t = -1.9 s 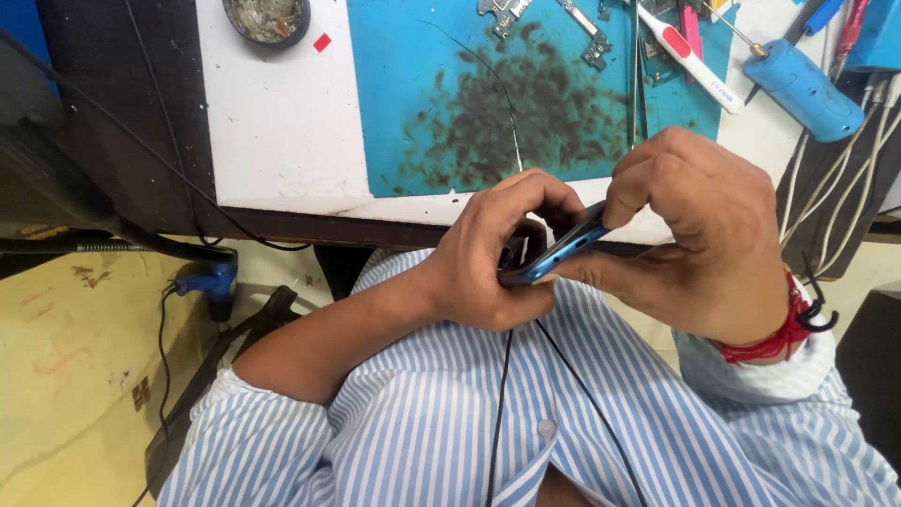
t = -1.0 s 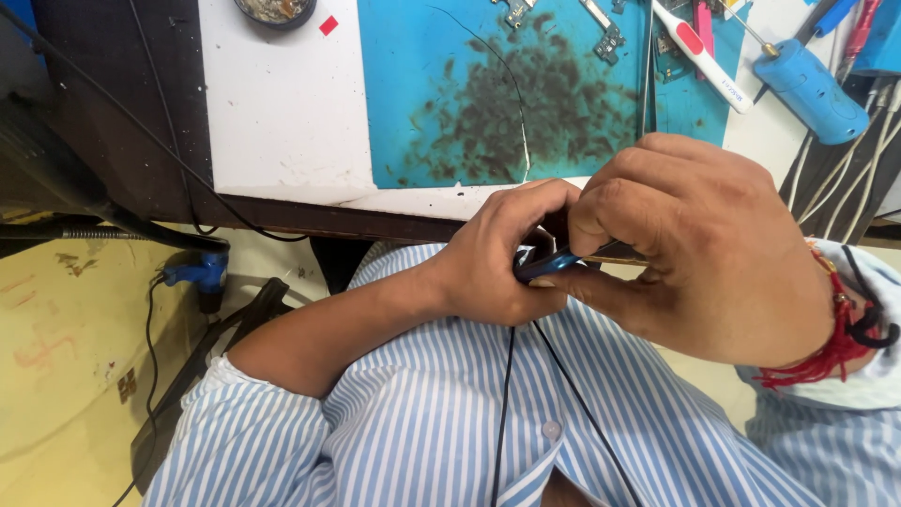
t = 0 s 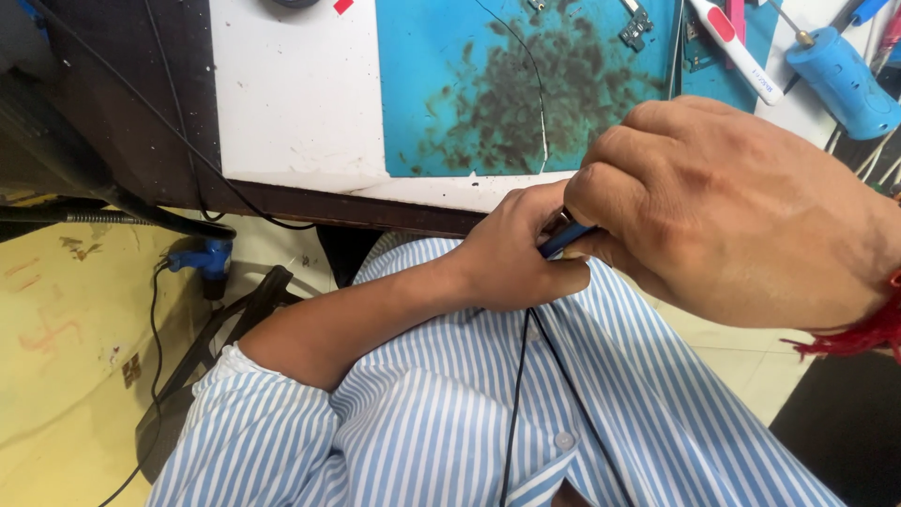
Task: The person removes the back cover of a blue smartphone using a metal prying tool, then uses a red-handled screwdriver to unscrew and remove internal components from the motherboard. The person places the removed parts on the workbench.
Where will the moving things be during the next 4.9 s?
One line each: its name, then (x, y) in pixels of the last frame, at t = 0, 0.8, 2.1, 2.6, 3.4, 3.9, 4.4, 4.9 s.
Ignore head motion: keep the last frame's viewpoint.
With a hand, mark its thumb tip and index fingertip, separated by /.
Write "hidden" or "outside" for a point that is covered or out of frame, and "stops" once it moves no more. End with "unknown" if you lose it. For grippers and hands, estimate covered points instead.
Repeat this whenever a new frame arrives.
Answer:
smartphone body: (567, 234) (566, 241) (496, 96) (507, 89) (507, 96) (504, 107) (496, 107) (488, 66)
blue phone back cover: (570, 237) (568, 244) (501, 88) (512, 82) (513, 88) (511, 95) (504, 91) (502, 48)
metal tweezers: (676, 49) (676, 49) (676, 49) (676, 49) (676, 49) (676, 49) (691, 49) (721, 153)
left hand: (579, 267)/(591, 230) (607, 274)/(596, 232) (523, 99)/outside (550, 125)/outside (547, 129)/outside (536, 135)/(482, 12) (529, 126)/(470, 18) (487, 50)/outside
right hand: (604, 253)/(618, 201) (642, 252)/(611, 214) (590, 181)/(599, 125) (585, 176)/(589, 156) (581, 163)/(596, 159) (584, 173)/(608, 153) (685, 73)/(699, 76) (735, 167)/(719, 133)

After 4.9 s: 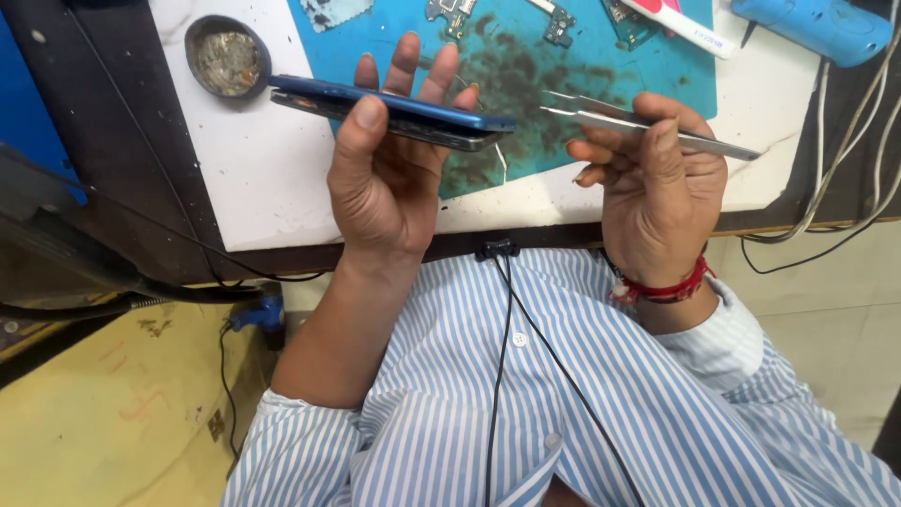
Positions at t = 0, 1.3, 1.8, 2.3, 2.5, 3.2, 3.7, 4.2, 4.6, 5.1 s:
smartphone body: (386, 121) (387, 91) (392, 74) (418, 143) (431, 154) (448, 168) (497, 246) (500, 250) (500, 242) (445, 185)
blue phone back cover: (393, 103) (383, 70) (389, 53) (422, 115) (434, 131) (450, 135) (518, 252) (527, 249) (537, 242) (457, 168)
metal tweezers: (648, 127) (581, 162) (564, 130) (676, 127) (530, 124) (528, 163) (490, 133) (498, 134) (509, 122) (530, 189)
left hand: (372, 112)/(372, 57) (354, 87)/(380, 52) (371, 68)/(382, 47) (460, 136)/(367, 63) (478, 164)/(383, 70) (453, 158)/(372, 32) (520, 249)/(501, 139) (514, 242)/(516, 149) (509, 231)/(518, 141) (463, 184)/(396, 103)
right hand: (664, 137)/(643, 107) (553, 142)/(559, 94) (521, 79)/(520, 41) (639, 110)/(652, 30) (492, 183)/(488, 109) (501, 190)/(488, 140) (481, 182)/(474, 150) (519, 152)/(492, 173) (543, 128)/(500, 157) (488, 204)/(479, 161)

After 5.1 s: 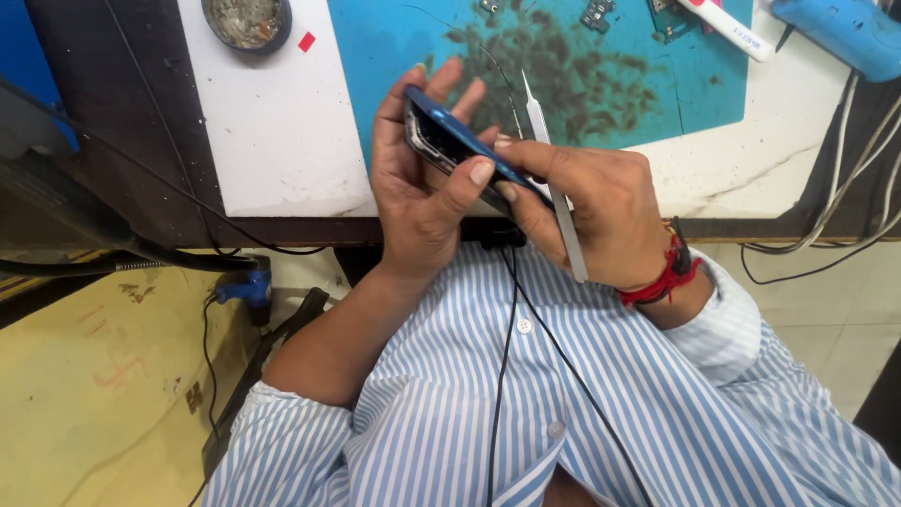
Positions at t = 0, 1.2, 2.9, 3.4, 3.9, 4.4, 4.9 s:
smartphone body: (462, 165) (464, 163) (398, 41) (360, 55) (430, 118) (447, 106) (432, 120)
blue phone back cover: (476, 148) (477, 128) (401, 34) (363, 47) (436, 94) (491, 45) hidden
metal tweezers: (553, 176) (538, 142) hidden hidden (515, 122) (595, 69) (599, 87)
left hand: (480, 165)/(417, 72) (447, 151)/(397, 55) outside (237, 1)/outside (329, 64)/(401, 1) (316, 81)/(403, 19) (281, 105)/(402, 13)
right hand: (504, 189)/(502, 142) (490, 180)/(483, 111) unknown

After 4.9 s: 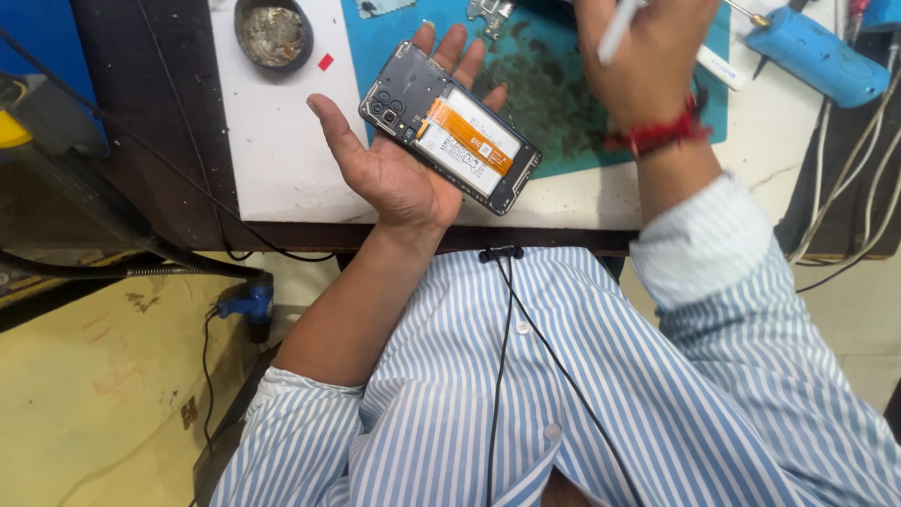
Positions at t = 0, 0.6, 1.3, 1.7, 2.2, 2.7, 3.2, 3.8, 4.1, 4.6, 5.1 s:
smartphone body: (449, 128) (510, 128) (525, 122) stops
metal tweezers: (610, 88) (622, 100) (804, 65) (813, 26) outside stops
light blue rotary tool: (816, 58) (816, 58) (795, 16) (796, 26) (812, 35) stops
left hand: (312, 106)/(427, 31) (294, 130)/(414, 40) (458, 119)/(426, 59) (446, 111)/(424, 60) (447, 114)/(428, 66) (453, 115)/(437, 66) (444, 109)/(427, 58) stops

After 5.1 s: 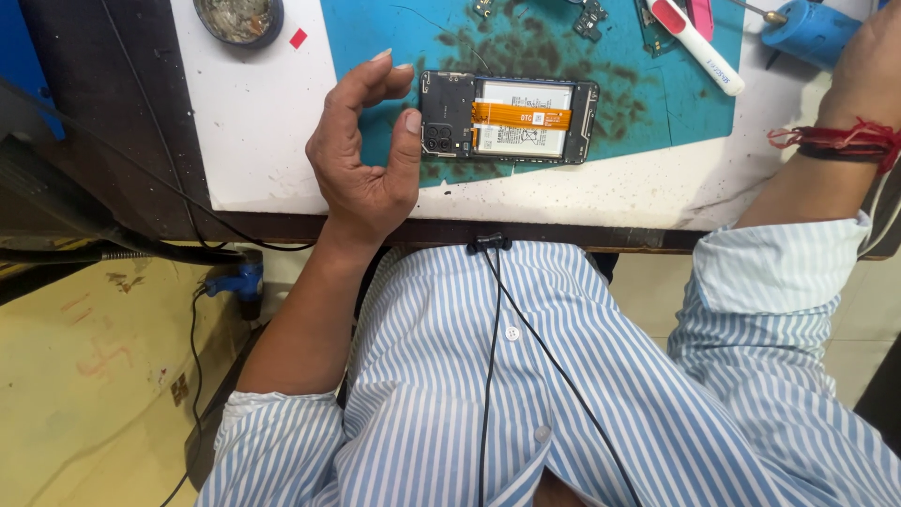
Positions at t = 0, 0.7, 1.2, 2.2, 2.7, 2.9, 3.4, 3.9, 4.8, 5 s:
smartphone body: (508, 118) (508, 118) (508, 118) (508, 118) (508, 118) (508, 118) (508, 118) (490, 126) (512, 105) (515, 105)
red-handled screwdriver: hidden hidden (842, 13) (471, 89) (440, 84) (434, 96) (453, 87) (456, 75) (471, 33) (474, 38)
light blue rotary tool: (815, 34) (843, 54) stops
left hand: (411, 114)/(387, 63) (409, 115)/(385, 64) (407, 114)/(384, 66) (409, 118)/(376, 61) (408, 121)/(371, 62) (403, 126)/(366, 67) (399, 127)/(381, 68) (470, 189)/(418, 58) (443, 113)/(453, 43) (440, 107)/(449, 42)

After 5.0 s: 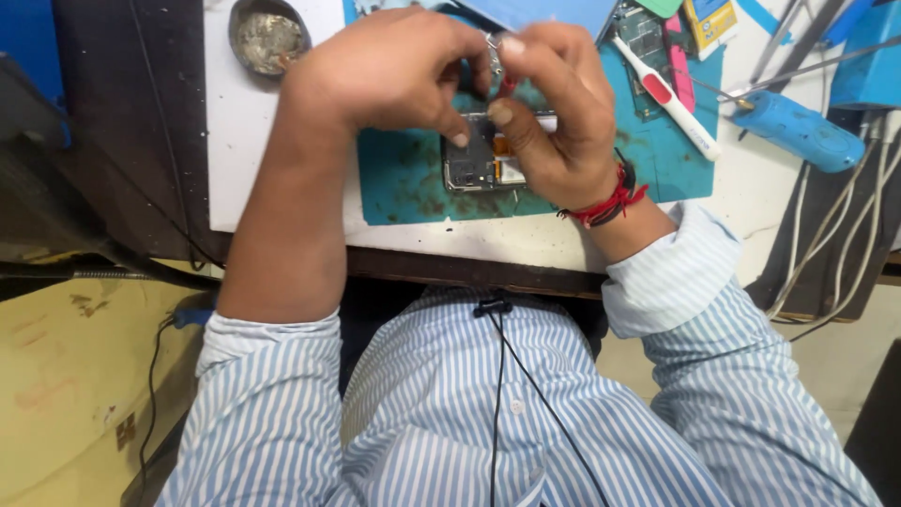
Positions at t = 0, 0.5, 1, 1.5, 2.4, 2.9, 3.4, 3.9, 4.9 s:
red-handled screwdriver: (504, 85) (509, 90) (541, 58) (513, 100) (488, 120) (498, 120) (488, 125) (496, 119) (486, 113)
left hand: (456, 143)/(468, 89) (459, 144)/(477, 88) (481, 134)/(487, 99) (454, 148)/(469, 90) (460, 142)/(454, 90) (456, 150)/(455, 93) (465, 146)/(456, 90) (468, 147)/(463, 87) (443, 178)/(458, 86)
right hand: (496, 99)/(506, 47) (532, 85)/(522, 39) (557, 59)/(593, 11) (526, 95)/(543, 54) (481, 125)/(500, 110) (491, 126)/(504, 105) (481, 135)/(499, 123) (486, 131)/(501, 114) (477, 131)/(486, 102)

